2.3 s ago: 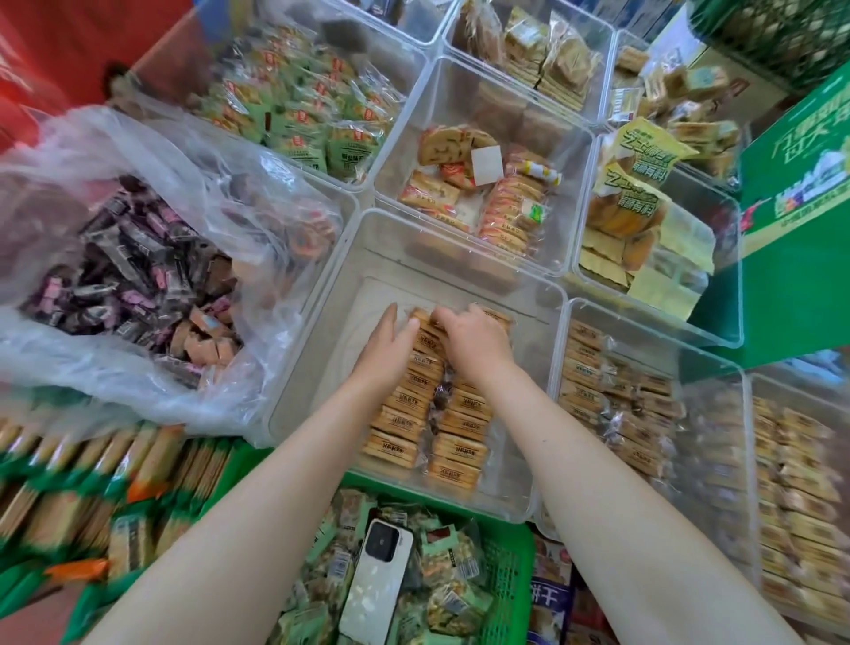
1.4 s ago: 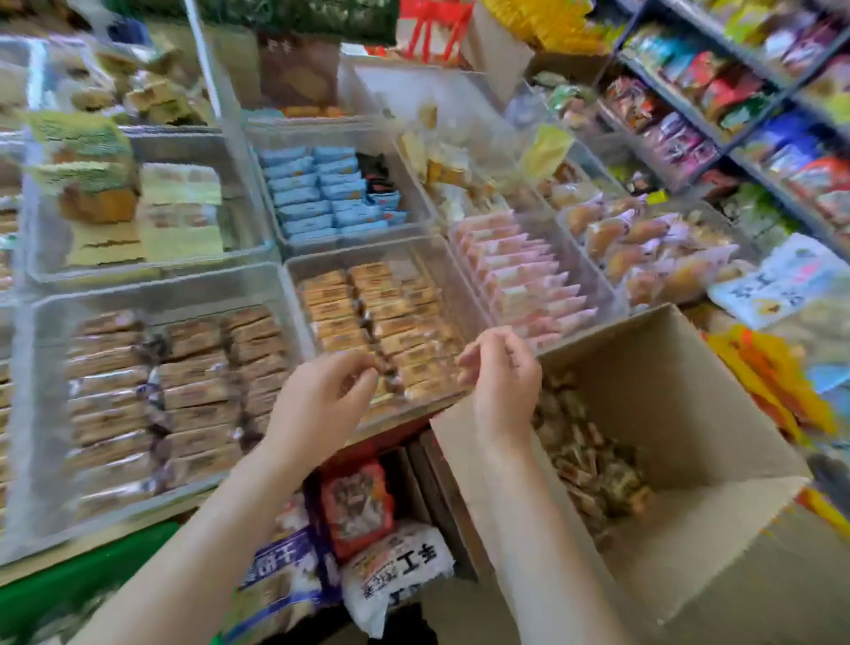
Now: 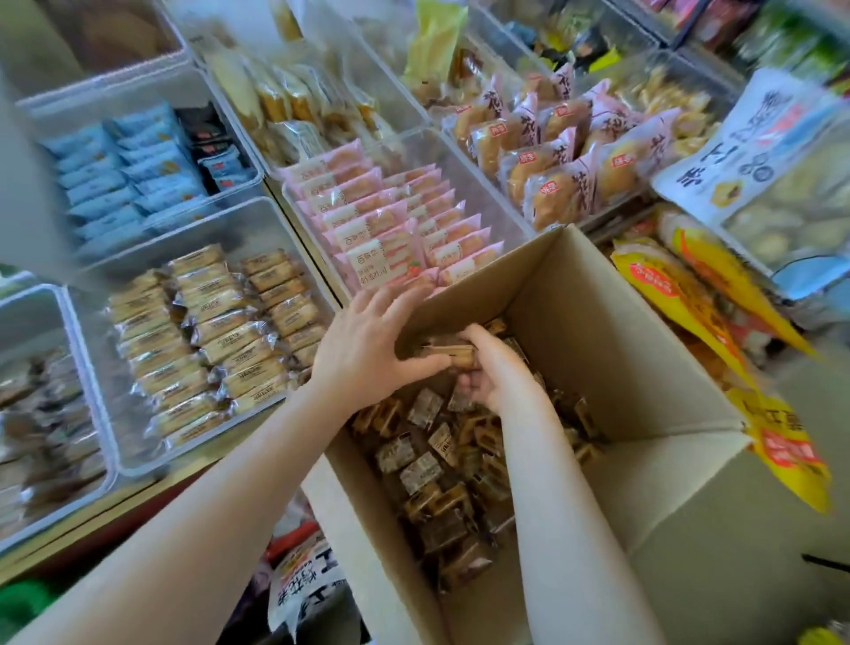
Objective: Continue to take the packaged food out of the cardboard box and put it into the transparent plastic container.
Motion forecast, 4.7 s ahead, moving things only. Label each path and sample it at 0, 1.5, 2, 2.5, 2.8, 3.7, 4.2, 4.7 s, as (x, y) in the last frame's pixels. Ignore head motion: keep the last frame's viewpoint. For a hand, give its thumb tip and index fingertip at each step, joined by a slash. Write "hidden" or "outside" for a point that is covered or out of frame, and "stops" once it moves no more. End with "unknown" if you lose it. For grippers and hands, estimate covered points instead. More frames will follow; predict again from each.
small tan wrapped biscuit pack: (448, 354) outside outside stops
small tan wrapped biscuit pack: hidden hidden hidden hidden hidden (460, 377) (443, 349) outside
left hand: (444, 346)/(418, 289) outside outside outside (243, 406)/(243, 370) (399, 358)/(367, 319) (376, 318)/(385, 309) outside
right hand: (459, 334)/(449, 347) outside outside outside (340, 365)/(332, 388) (448, 375)/(476, 364) (458, 337)/(407, 327) (8, 519)/(26, 496)

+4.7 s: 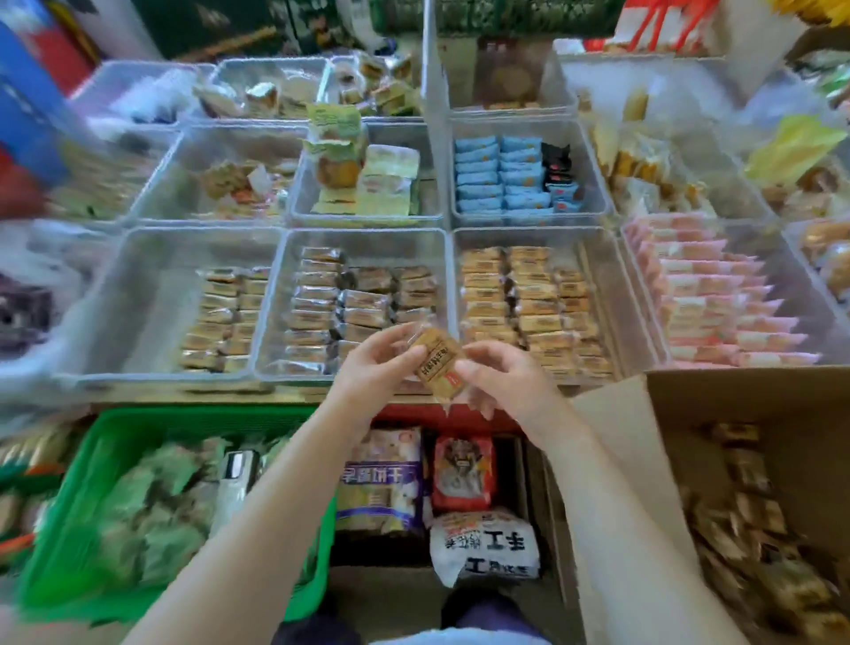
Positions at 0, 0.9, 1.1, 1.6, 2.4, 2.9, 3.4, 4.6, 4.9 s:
small tan wrapped biscuit pack: (438, 363) (166, 374) (165, 379) hidden hidden hidden hidden hidden (145, 375)
small tan wrapped biscuit pack: hidden hidden hidden hidden hidden (582, 441) (692, 421) (129, 340) (145, 362)
left hand: (441, 350)/(435, 334) (138, 361)/(148, 356) (134, 361)/(144, 367) (152, 329)/(153, 337) (678, 405)/(646, 362) (649, 405)/(650, 377) (660, 402)/(662, 376) (93, 364)/(74, 343) (92, 363)/(70, 342)
right hand: (467, 363)/(464, 355) (181, 357)/(197, 360) (183, 357)/(196, 363) (182, 338)/(181, 341) (702, 454)/(708, 462) (592, 439)/(590, 451) (712, 406)/(664, 395) (132, 343)/(142, 334) (148, 360)/(154, 357)

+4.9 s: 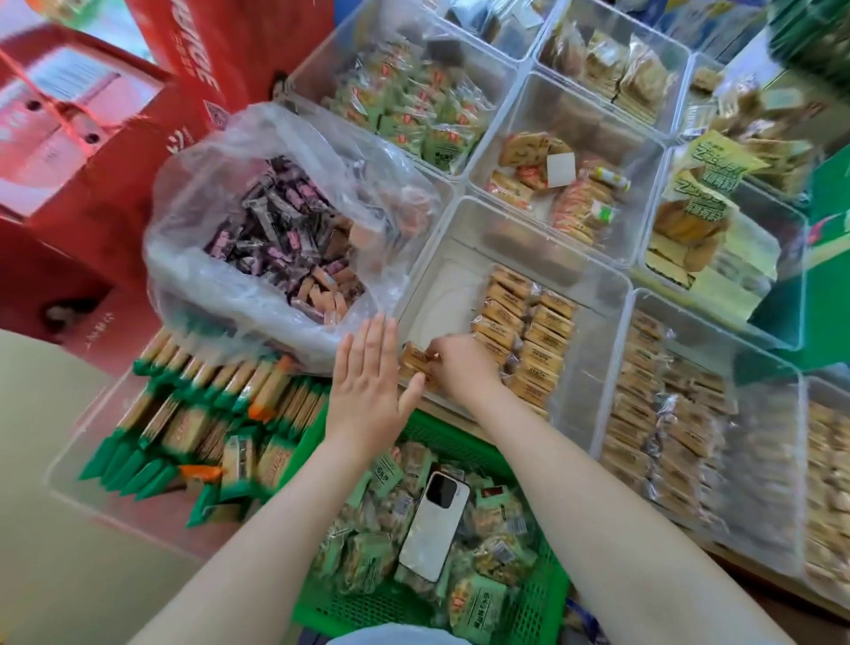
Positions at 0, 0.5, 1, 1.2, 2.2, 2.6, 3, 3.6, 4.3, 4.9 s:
small tan wrapped biscuit pack: hidden hidden hidden hidden outside outside (690, 504) (437, 329) (432, 344) (432, 344)
left hand: (417, 371)/(385, 322) (585, 437)/(579, 414) outside outside outside outside (633, 492)/(611, 470) (441, 401)/(422, 394) (590, 432)/(576, 430) outside
right hand: (430, 362)/(429, 357) (642, 443)/(619, 438) outside outside outside outside (721, 527)/(709, 507) (445, 342)/(453, 324) (664, 440)/(646, 415) outside

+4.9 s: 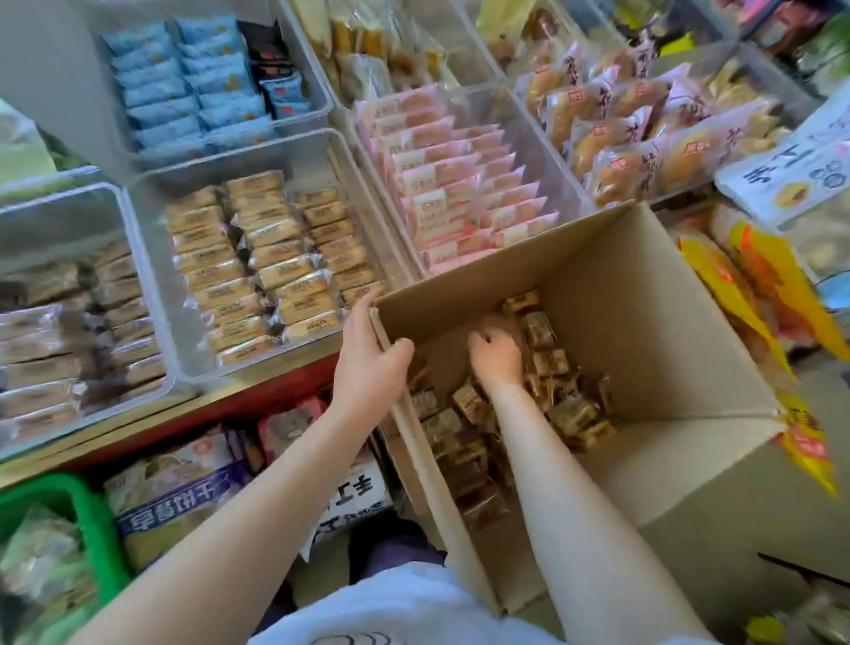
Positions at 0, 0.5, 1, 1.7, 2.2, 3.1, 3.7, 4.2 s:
small tan wrapped biscuit pack: hidden (403, 373) (437, 339) outside outside outside stops
left hand: (412, 339)/(385, 286) (394, 342)/(387, 303) (395, 329)/(351, 275) outside outside outside (399, 364)/(353, 311) (408, 373)/(375, 302)
right hand: (475, 330)/(473, 334) (409, 369)/(416, 374) (438, 328)/(427, 322) outside outside outside (472, 322)/(462, 344) (439, 410)/(439, 395)

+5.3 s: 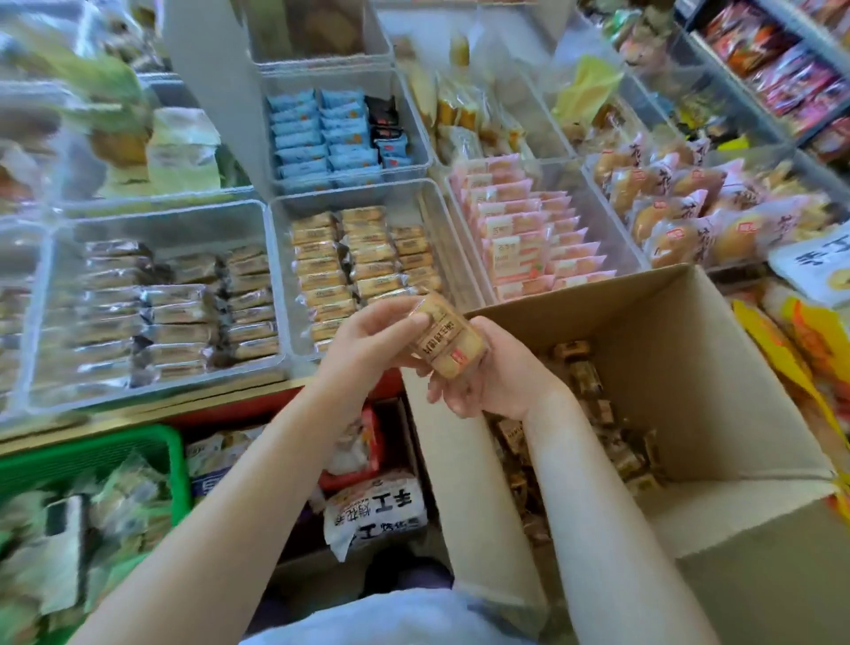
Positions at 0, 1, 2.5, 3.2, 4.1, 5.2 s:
small tan wrapped biscuit pack: (446, 339) outside hidden hidden outside outside
small tan wrapped biscuit pack: hidden hidden hidden (526, 426) outside outside
left hand: (436, 317)/(435, 304) outside (488, 355)/(470, 295) (478, 353)/(472, 300) (7, 334)/(25, 327) outside
right hand: (457, 325)/(423, 363) outside (560, 410)/(561, 416) (518, 421)/(547, 418) (56, 326)/(25, 366) outside

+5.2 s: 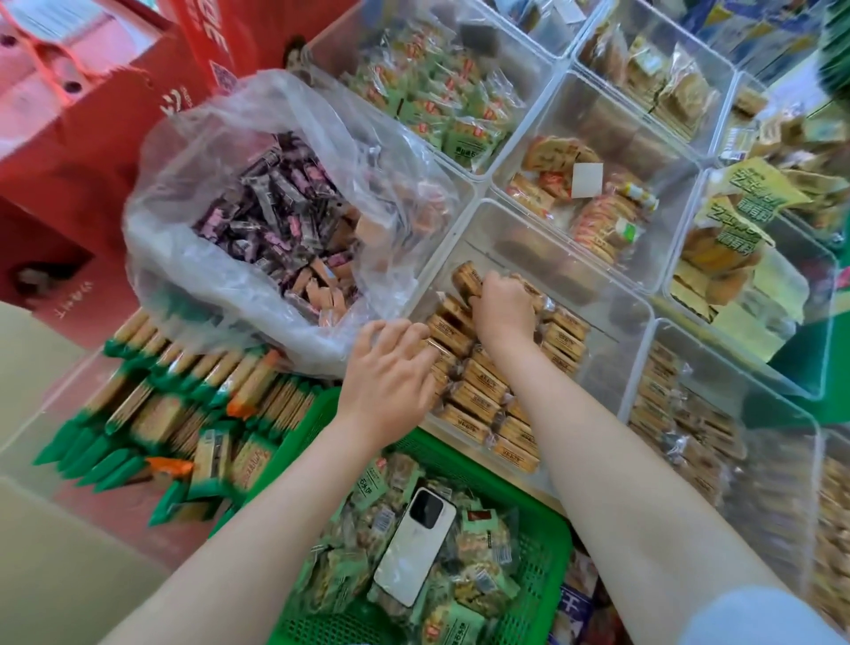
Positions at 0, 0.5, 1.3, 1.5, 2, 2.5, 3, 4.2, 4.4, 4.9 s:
small tan wrapped biscuit pack: (467, 281) (457, 297) (458, 298) (457, 302) (464, 304) stops
small tan wrapped biscuit pack: hidden hidden hidden hidden hidden hidden outside (657, 451) (562, 330) (481, 273)
left hand: (424, 369)/(420, 364) (427, 370)/(419, 367) (468, 376)/(464, 323) (473, 381)/(460, 352) (689, 507)/(670, 515) outside outside (569, 433)/(547, 414) (442, 375)/(429, 326) (452, 372)/(421, 296)
right hand: (482, 297)/(486, 294) (489, 294)/(476, 292) (464, 310)/(474, 294) (467, 304)/(470, 301) (803, 506)/(776, 518) outside outside (672, 474)/(670, 470) (566, 359)/(583, 357) (484, 286)/(494, 274)

